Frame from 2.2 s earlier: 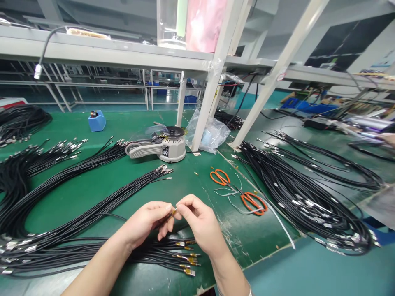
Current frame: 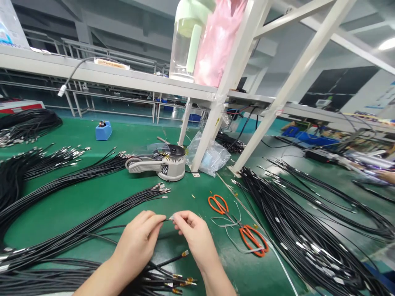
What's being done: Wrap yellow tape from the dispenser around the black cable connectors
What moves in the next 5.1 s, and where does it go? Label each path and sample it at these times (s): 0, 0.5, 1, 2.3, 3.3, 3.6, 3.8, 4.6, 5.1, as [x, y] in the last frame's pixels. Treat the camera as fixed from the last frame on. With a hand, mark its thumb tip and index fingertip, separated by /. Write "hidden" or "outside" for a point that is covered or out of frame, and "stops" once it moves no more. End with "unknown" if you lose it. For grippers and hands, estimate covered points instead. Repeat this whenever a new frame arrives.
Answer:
black cable with metal connector: [170, 219] [170, 225] [170, 233] stops
piece of yellow tape: hidden hidden [188, 156] [167, 241] [169, 238] [168, 240] [168, 240] [166, 238] [166, 238]
right hand: [173, 214]/[171, 220] [191, 165]/[189, 168] [191, 153]/[190, 154] [173, 256]/[165, 243] [182, 246]/[174, 237] [165, 238]/[163, 247] stops

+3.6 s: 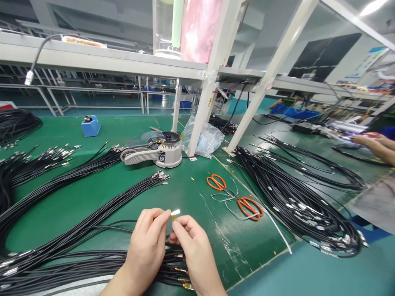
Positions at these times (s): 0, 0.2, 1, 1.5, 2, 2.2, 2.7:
black cable with metal connector: [175, 212] [174, 213] [175, 215] [174, 214] [172, 223] [174, 219] [170, 224]
left hand: [164, 221]/[173, 213] [165, 219]/[171, 217] [170, 217]/[169, 226] [172, 217]/[168, 228] [176, 225]/[171, 241] [174, 222]/[170, 237] [173, 223]/[169, 237]
right hand: [171, 217]/[171, 225] [173, 220]/[171, 227] [173, 221]/[172, 227] [173, 219]/[173, 225] [171, 221]/[171, 229] [178, 216]/[176, 215] [170, 218]/[171, 228]

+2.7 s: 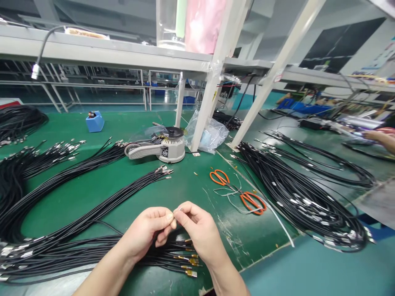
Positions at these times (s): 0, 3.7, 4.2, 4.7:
black cable with metal connector: hidden [152, 174] [159, 186] [170, 205]
left hand: [177, 214]/[173, 227] [156, 175]/[156, 178] unknown

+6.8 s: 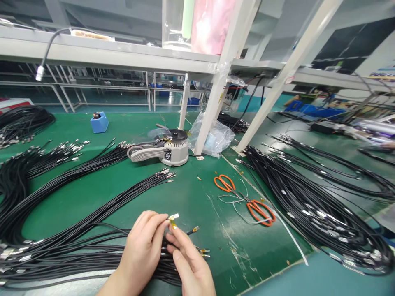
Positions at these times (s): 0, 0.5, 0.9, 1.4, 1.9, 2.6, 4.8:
black cable with metal connector: [174, 216] [176, 217] [175, 220] [174, 220] [175, 221] [170, 229] hidden
piece of yellow tape: [173, 222] [175, 221] [173, 223] [172, 222] [172, 223] [169, 231] hidden
left hand: [164, 222]/[171, 219] [165, 226]/[173, 219] [167, 224]/[170, 230] [170, 220]/[167, 232] [172, 222]/[167, 235] [171, 230]/[165, 246] [175, 203]/[179, 198]
right hand: [178, 249]/[174, 229] [175, 223]/[172, 230] [174, 226]/[172, 233] [173, 226]/[171, 231] [174, 224]/[172, 231] [173, 227]/[172, 233] [197, 129]/[194, 131]

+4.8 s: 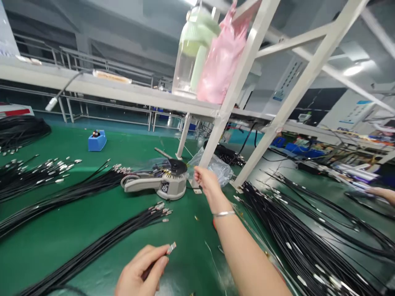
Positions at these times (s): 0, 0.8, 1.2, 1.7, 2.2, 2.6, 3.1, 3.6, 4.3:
black cable with metal connector: [172, 247] [185, 282] [185, 282] [184, 279] [182, 275] [188, 287] [185, 288] [185, 290] [185, 292]
piece of yellow tape: hidden outside outside [185, 294] [178, 278] [185, 290] [183, 294] stops
left hand: [170, 261]/[175, 252] outside outside outside/[189, 291] [168, 290]/[182, 276] outside/[185, 286] [176, 295]/outside [182, 295]/outside outside
right hand: [197, 165]/[194, 166] outside outside outside outside/[188, 290] [182, 292]/outside outside outside outside

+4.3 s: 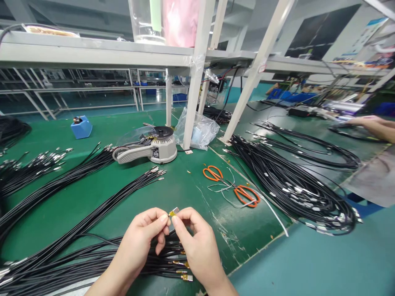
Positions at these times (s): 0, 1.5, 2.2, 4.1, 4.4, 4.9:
black cable with metal connector: hidden hidden hidden [138, 173] [162, 181] hidden
left hand: [170, 214]/[167, 229] [174, 217]/[170, 229] [174, 218]/[172, 227] [140, 170]/[142, 169] [154, 189]/[160, 184] unknown
right hand: [174, 216]/[173, 225] [172, 210]/[175, 224] [178, 205]/[180, 217] [186, 199]/[184, 199] [165, 170]/[165, 174] [184, 127]/[178, 131]

